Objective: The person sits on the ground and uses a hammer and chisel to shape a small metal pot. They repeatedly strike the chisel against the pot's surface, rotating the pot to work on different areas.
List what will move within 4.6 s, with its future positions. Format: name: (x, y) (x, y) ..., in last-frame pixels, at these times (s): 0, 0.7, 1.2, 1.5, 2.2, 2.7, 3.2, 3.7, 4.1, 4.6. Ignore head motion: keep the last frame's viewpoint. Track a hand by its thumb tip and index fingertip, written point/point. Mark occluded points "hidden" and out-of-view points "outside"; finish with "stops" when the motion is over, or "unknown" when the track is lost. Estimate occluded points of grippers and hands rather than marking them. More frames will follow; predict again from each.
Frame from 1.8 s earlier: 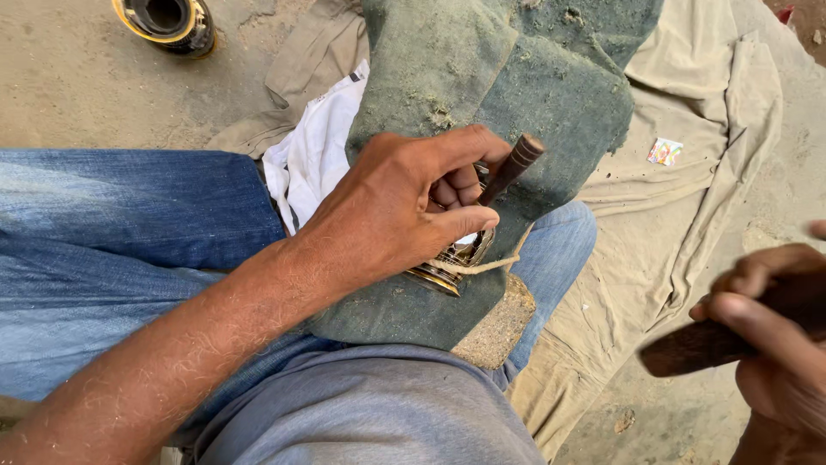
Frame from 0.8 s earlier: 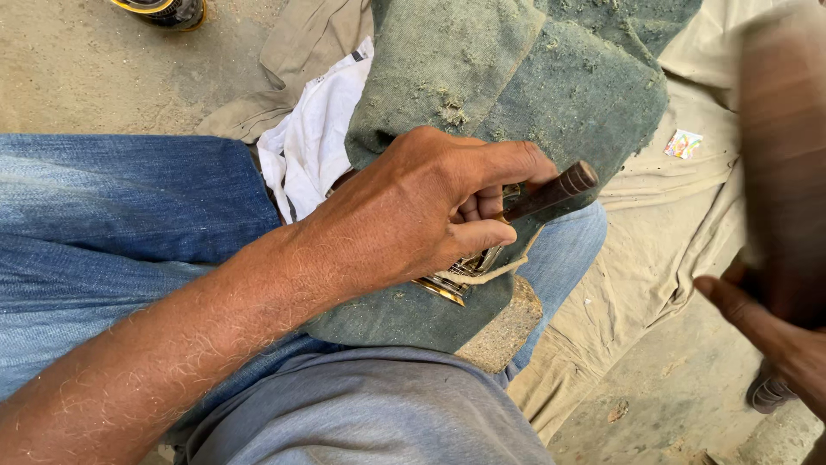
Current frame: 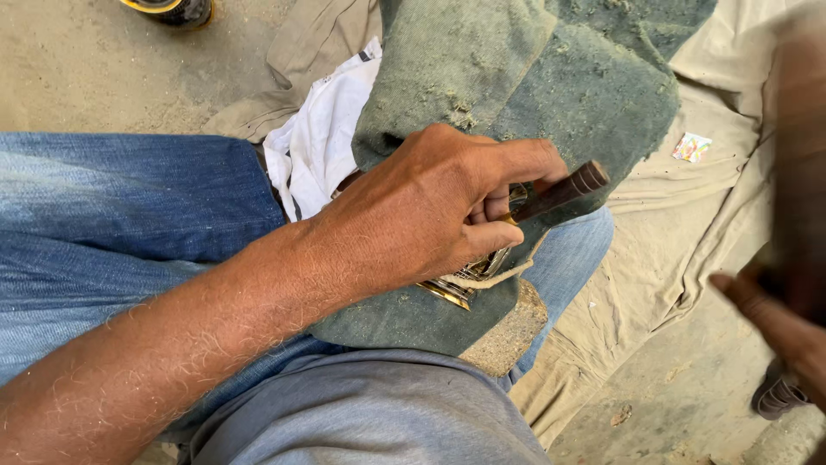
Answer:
dark-handled chisel: (559, 194) (561, 194) (549, 180) (554, 192) (552, 187) (550, 189) (547, 189) (545, 184) (541, 181) (542, 189)
wooden mallet stick: (801, 174) (792, 326) (788, 171) (763, 165) (808, 164) (711, 207) (753, 170) outside (821, 283) (791, 152)
left hand: (513, 238)/(561, 181) (520, 237)/(572, 174) (523, 227)/(550, 166) (528, 235)/(560, 170) (519, 238)/(552, 164) (517, 237)/(546, 170) (519, 237)/(553, 159) (520, 234)/(550, 157) (515, 234)/(537, 163) (517, 242)/(552, 159)
right hand: (730, 308)/(749, 300) (750, 281)/(753, 304) (732, 288)/(741, 284) (720, 298)/(722, 277) (733, 298)/(747, 265) (728, 294)/(746, 258) (740, 283)/(762, 243) (736, 273)/(783, 268) (750, 276)/(782, 256) (743, 283)/(757, 256)

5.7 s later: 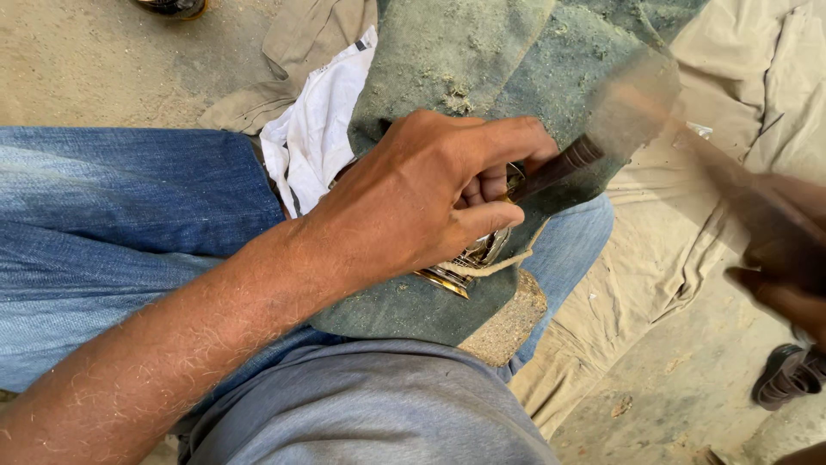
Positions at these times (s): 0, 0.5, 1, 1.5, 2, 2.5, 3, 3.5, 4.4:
dark-handled chisel: (552, 172) (549, 220) (541, 235) (544, 236) (546, 231) (546, 228) (461, 162) hidden hidden
wooden mallet stick: (729, 194) (717, 330) (696, 299) (641, 280) (694, 283) (667, 269) (608, 305) (517, 336) hidden
small engraved metal pot: (470, 239) (470, 239) (470, 239) (470, 239) (470, 239) (470, 239) (470, 239) (463, 195) (434, 193)
left hand: (520, 220)/(546, 162) (517, 253)/(553, 200) (505, 266)/(548, 214) (504, 267)/(546, 215) (509, 264)/(554, 213) (508, 262)/(552, 213) (474, 238)/(492, 105) (424, 257)/(436, 149) (412, 245)/(413, 138)
right hand: (731, 288)/(741, 274) (649, 329)/(708, 269) (593, 329)/(618, 313) (603, 338)/(610, 319) (591, 331)/(619, 314) (623, 335)/(640, 313) (560, 325)/(575, 304) (538, 282)/(547, 264) (470, 241)/(481, 196)

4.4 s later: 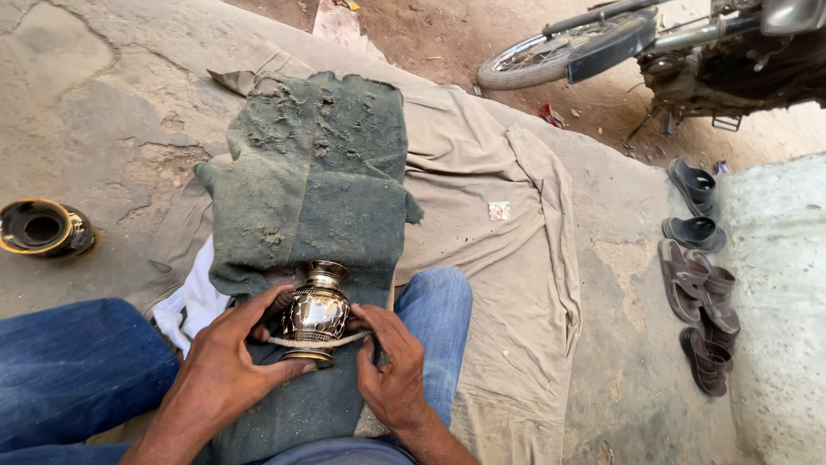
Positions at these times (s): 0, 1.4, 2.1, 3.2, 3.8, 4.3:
dark-handled chisel: hidden hidden (256, 314) (391, 270) (410, 294) (406, 290)
wooden mallet stick: hidden hidden hidden (518, 296) (520, 320) (505, 326)
left hand: (317, 367)/(291, 280) (306, 387)/(282, 303) (266, 334)/(267, 296) (368, 300)/(397, 255) (360, 320)/(405, 291) (365, 313)/(407, 281)
right hand: (369, 345)/(359, 303) (367, 349)/(354, 322) (411, 315)/(403, 292) (466, 356)/(480, 331) (474, 378)/(484, 346) (485, 362)/(493, 339)

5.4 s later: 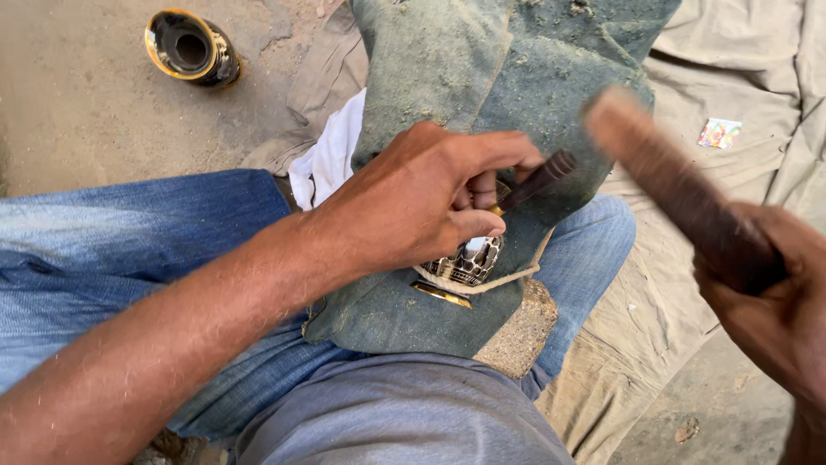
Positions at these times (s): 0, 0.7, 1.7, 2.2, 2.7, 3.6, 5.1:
dark-handled chisel: (532, 186) (499, 177) (461, 196) (436, 156) (457, 121) (485, 178) (527, 204)
wooden mallet stick: (684, 194) (703, 108) (644, 156) (771, 175) (582, 210) (688, 144) (686, 222)
left hand: (501, 230)/(537, 171) (492, 235)/(496, 169) (467, 240)/(457, 180) (461, 210)/(439, 157) (498, 158)/(484, 113) (482, 216)/(496, 154) (496, 239)/(527, 191)
right hand: (690, 255)/(714, 228) (716, 223)/(715, 208) (711, 201)/(701, 176) (665, 257)/(666, 219) (522, 312)/(511, 248) (641, 227)/(674, 162) (614, 295)/(636, 262)

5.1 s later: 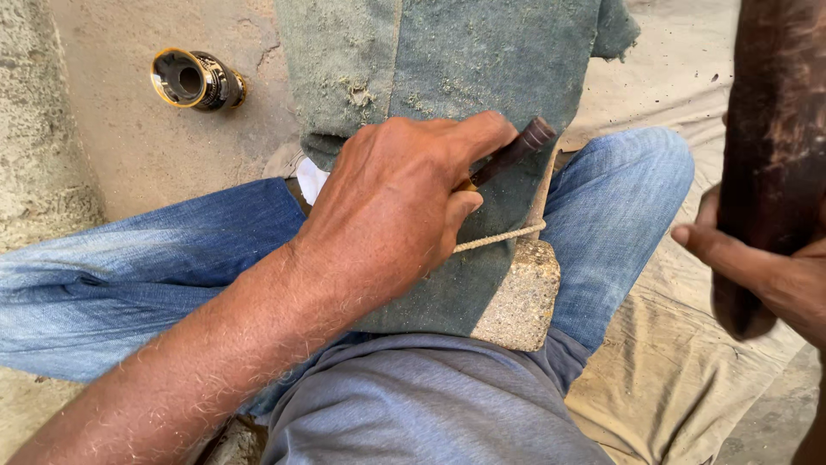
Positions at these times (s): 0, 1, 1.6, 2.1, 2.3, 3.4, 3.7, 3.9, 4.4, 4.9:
dark-handled chisel: (507, 158) (529, 211) (530, 235) (496, 161) (480, 158) (413, 165) (408, 161) (421, 165) (455, 152) (330, 111)
wooden mallet stick: (778, 142) (722, 233) (626, 290) (741, 272) (762, 279) (666, 157) (616, 149) (609, 130) (656, 149) (645, 253)
left hand: (482, 203)/(503, 143) (491, 205)/(547, 189) (512, 214)/(553, 217) (484, 213)/(512, 130) (459, 208)/(472, 153) (442, 191)/(417, 151) (437, 190)/(407, 149) (439, 188)/(416, 147) (461, 183)/(458, 130) (371, 163)/(344, 121)
right hand: (684, 249)/(714, 205) (621, 307)/(654, 272) (579, 338)/(618, 307) (643, 309)/(695, 278) (684, 287)/(766, 221) (705, 223)/(749, 158) (678, 205)/(691, 133) (680, 208)/(682, 141) (688, 189)/(714, 147) (598, 286)/(607, 252)

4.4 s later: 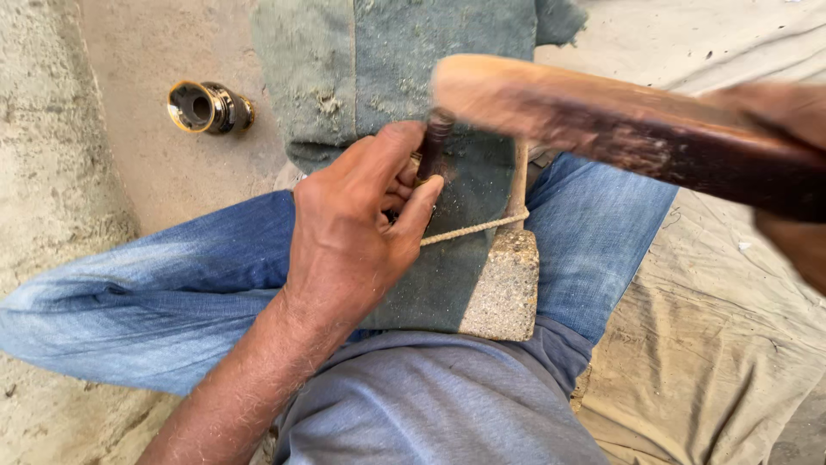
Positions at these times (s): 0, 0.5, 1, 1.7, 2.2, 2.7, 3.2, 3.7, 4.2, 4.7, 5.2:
dark-handled chisel: (431, 150) (314, 122) (498, 147) (509, 154) (524, 155) (430, 91) (473, 113) (477, 123) (497, 134) (511, 138) (514, 146)
wooden mallet stick: (645, 133) (658, 243) (780, 243) (660, 179) (754, 153) (689, 252) (812, 213) outside outside outside (823, 112)
left hand: (441, 180)/(430, 129) (355, 167)/(328, 130) (478, 188)/(502, 122) (483, 197)/(501, 137) (492, 187)/(521, 134) (435, 145)/(434, 73) (456, 174)/(471, 112) (470, 185)/(480, 115) (483, 196)/(501, 111) (490, 197)/(518, 107) (493, 201)/(519, 123)
right hand: (682, 171)/(704, 125) (610, 279)/(619, 245) (650, 277)/(703, 221) (659, 263)/(666, 213) (657, 253)/(690, 219) (645, 267)/(663, 240) (675, 258)/(718, 200) (777, 206)/(821, 150) (807, 183)/(824, 121) outside outside

